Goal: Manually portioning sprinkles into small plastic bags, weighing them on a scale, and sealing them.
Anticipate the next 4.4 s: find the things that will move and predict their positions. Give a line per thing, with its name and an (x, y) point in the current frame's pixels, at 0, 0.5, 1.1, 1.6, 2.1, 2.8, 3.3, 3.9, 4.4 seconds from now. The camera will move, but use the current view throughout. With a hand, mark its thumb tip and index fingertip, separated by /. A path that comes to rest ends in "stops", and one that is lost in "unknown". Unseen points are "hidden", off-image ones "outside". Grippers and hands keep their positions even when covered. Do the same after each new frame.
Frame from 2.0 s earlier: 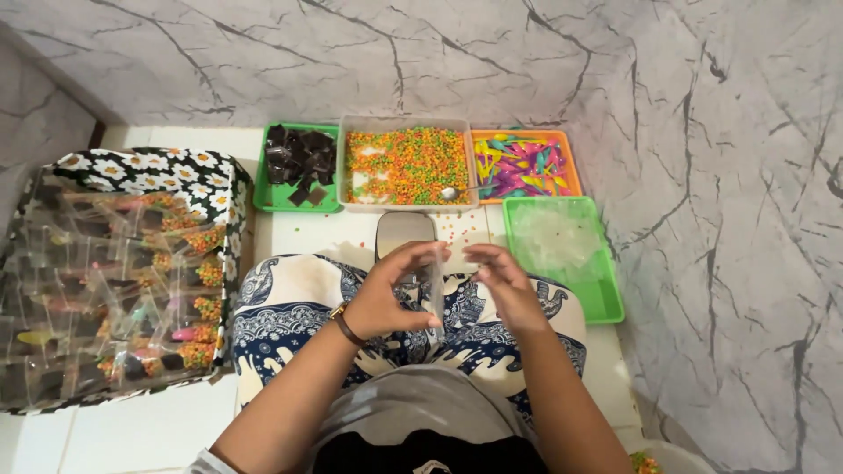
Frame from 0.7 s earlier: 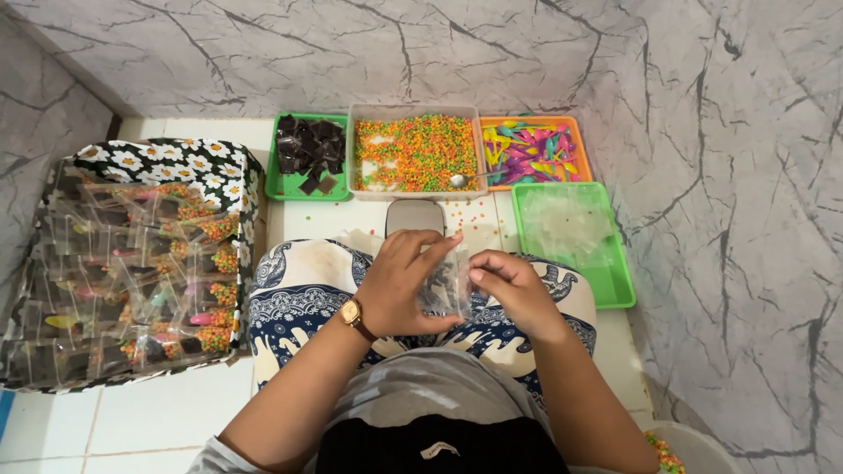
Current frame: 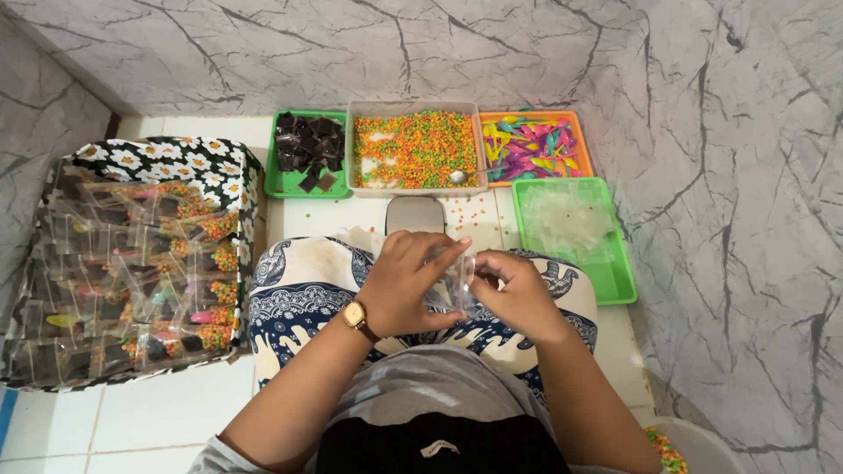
clear plastic bag: (450, 282) (454, 281) (443, 277) (467, 259) (418, 169) (394, 158) (410, 167) stops
purple plastic spoon: hidden hidden hidden hidden hidden hidden (441, 159) (426, 159) (406, 167)
left hand: (467, 311)/(471, 240) (466, 300)/(474, 248) (418, 288)/(436, 236) (464, 276)/(471, 235) (435, 189)/(423, 150) (410, 172)/(387, 142) (423, 187)/(409, 150) (419, 180)/(406, 143) (415, 183)/(405, 143)
right hand: (472, 284)/(466, 276) (453, 291)/(472, 260) (467, 295)/(465, 283) (457, 272)/(469, 271) (502, 186)/(500, 185) (523, 175)/(518, 173) (463, 165)/(459, 156) (440, 159)/(435, 155) (487, 184)/(500, 172)

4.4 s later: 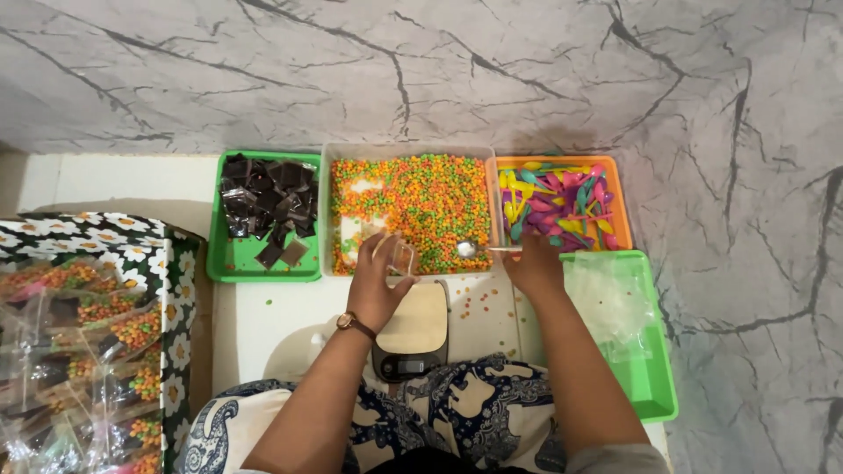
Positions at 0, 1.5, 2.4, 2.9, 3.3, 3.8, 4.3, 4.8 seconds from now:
clear plastic bag: (400, 259) (409, 256) (431, 234) (425, 244) (442, 245) (426, 220) (424, 236) (418, 226)
purple plastic spoon: (400, 261) (409, 260) (419, 251) (425, 246) (424, 245) (424, 243) (424, 242) (421, 228)
metal spoon: (485, 249) (472, 248) (504, 220) (477, 256) (500, 234) (491, 203) (475, 247) (480, 242)
left hand: (413, 279)/(398, 231) (432, 275)/(403, 236) (450, 246)/(424, 218) (448, 256)/(417, 226) (465, 263)/(432, 226) (446, 231)/(419, 204) (445, 249)/(417, 217) (444, 241)/(407, 202)
right hand: (505, 257)/(521, 239) (516, 238)/(508, 239) (538, 229)/(524, 225) (516, 243)/(503, 245) (553, 234)/(540, 235) (530, 223)/(518, 215) (508, 235)/(492, 240) (528, 233)/(513, 234)

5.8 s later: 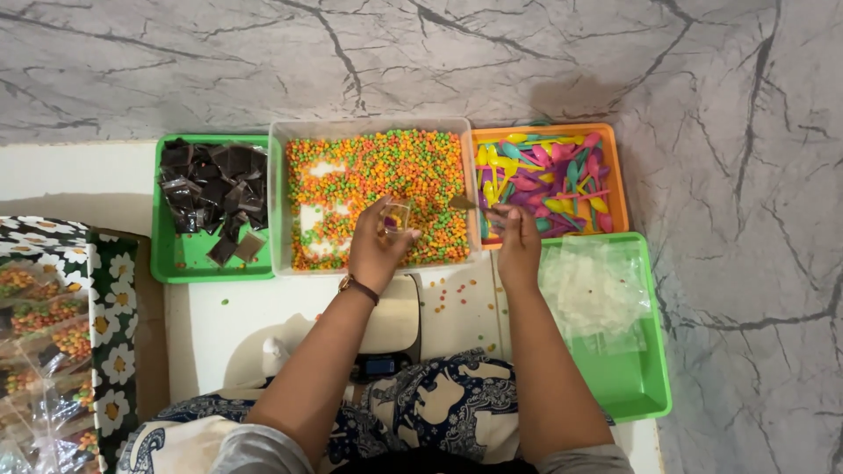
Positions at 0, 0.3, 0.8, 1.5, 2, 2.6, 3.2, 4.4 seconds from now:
clear plastic bag: (394, 219) (398, 226) (402, 231) (413, 223) (400, 230) (414, 233) (402, 228) (401, 352)
purple plastic spoon: (391, 222) (395, 230) (399, 234) hidden hidden hidden hidden (423, 304)
metal spoon: (476, 207) (467, 235) (472, 228) (460, 204) (460, 233) (462, 218) (469, 232) (466, 237)
left hand: (419, 235)/(388, 199) (423, 240)/(390, 205) (427, 245)/(394, 208) (438, 239)/(401, 201) (426, 247)/(391, 209) (435, 250)/(402, 206) (423, 239)/(395, 203) (360, 380)/(306, 313)
right hand: (518, 213)/(502, 208) (515, 219)/(498, 224) (527, 219)/(510, 222) (522, 217)/(502, 211) (501, 225)/(484, 226) (540, 216)/(518, 218) (514, 230)/(505, 228) (444, 330)/(446, 324)

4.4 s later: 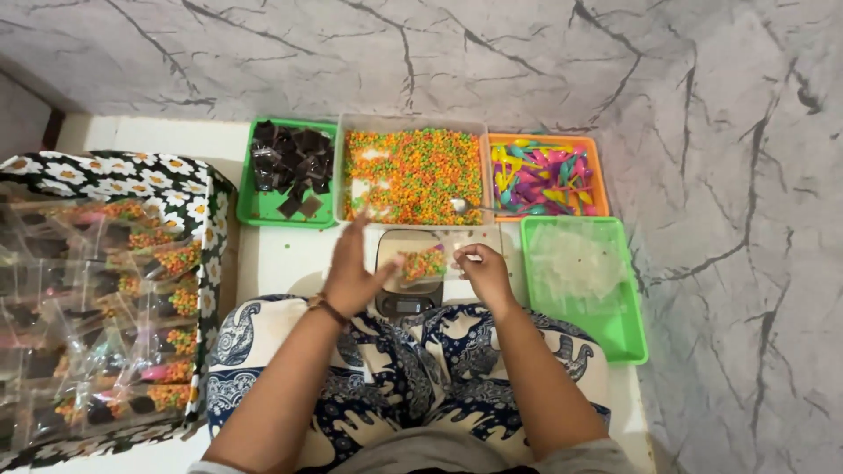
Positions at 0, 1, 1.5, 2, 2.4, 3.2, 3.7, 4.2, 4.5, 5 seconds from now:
clear plastic bag: (424, 263) (406, 253) (403, 251) (309, 213) (196, 181) (181, 164) (235, 184) (300, 245) (346, 321) outside
dark chocolate sachet: (290, 207) (290, 207) (290, 207) (290, 207) (290, 207) (281, 181) (302, 156) (381, 204) (414, 285) (427, 373)
left hand: (400, 263)/(367, 208) (336, 231)/(322, 214) (367, 262)/(354, 236) (378, 246)/(350, 201) (347, 239)/(325, 188) (329, 239)/(318, 195) (352, 238)/(327, 193) (384, 262)/(362, 209) (417, 314)/(398, 241) (428, 386)/(418, 306)
right hand: (455, 256)/(456, 254) (472, 249)/(483, 253) (438, 258)/(442, 255) (372, 232)/(368, 217) (342, 191)/(340, 180) (284, 186)/(280, 184) (313, 150)/(312, 144) (390, 202)/(381, 193) (423, 271)/(417, 262) (444, 358)/(435, 354)

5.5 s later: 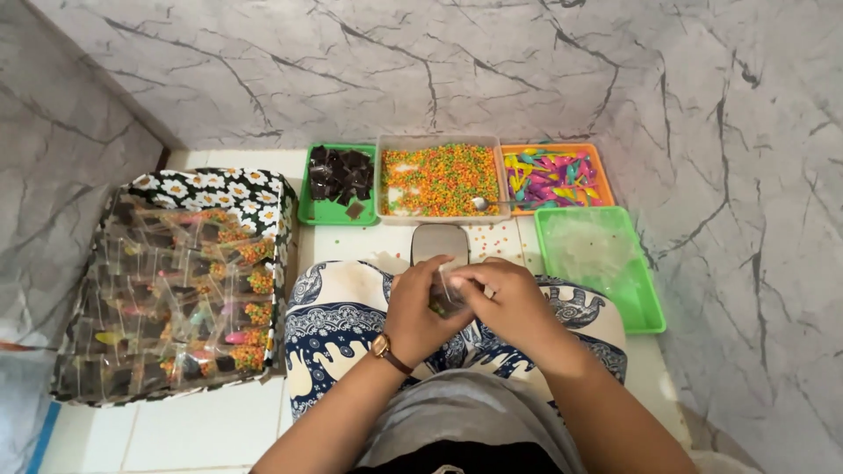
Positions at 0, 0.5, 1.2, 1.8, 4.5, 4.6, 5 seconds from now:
clear plastic bag: (445, 292) (443, 287) (449, 288) (438, 288) (215, 227) stops
left hand: (471, 301)/(451, 255) (458, 290)/(451, 271) (446, 281)/(443, 278) (432, 272)/(431, 273) (278, 208)/(259, 200) (303, 208)/(290, 199) (373, 254)/(376, 245)

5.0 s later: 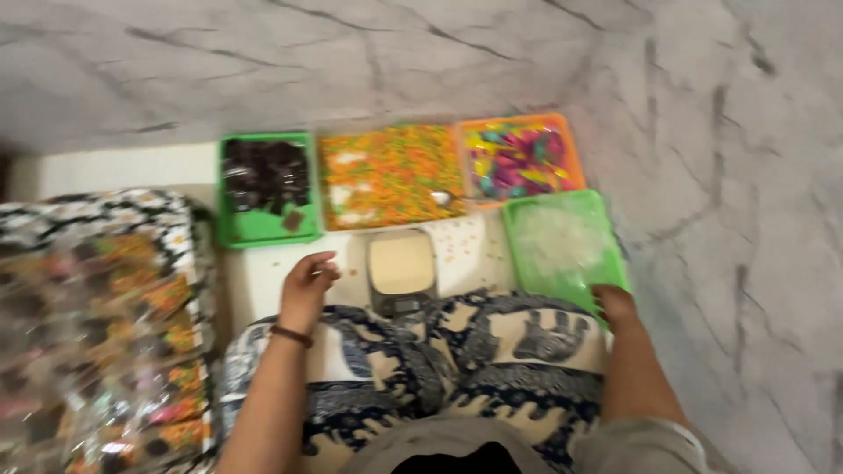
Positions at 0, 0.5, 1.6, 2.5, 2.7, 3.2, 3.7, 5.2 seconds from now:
clear plastic bag: hidden hidden hidden (567, 263) (563, 258) (498, 331) (474, 335) (382, 193)
left hand: (328, 270)/(330, 257) (304, 274)/(311, 273) (345, 278)/(341, 270) (347, 284)/(344, 276) (383, 304)/(381, 260) (499, 382)/(501, 287) (483, 371)/(479, 301) (398, 210)/(372, 176)
right hand: (596, 286)/(594, 287) (577, 287)/(573, 289) (599, 270)/(597, 270) (571, 298)/(568, 289) (584, 278)/(581, 264) (511, 311)/(507, 286) (490, 335)/(486, 328) (501, 199)/(489, 189)

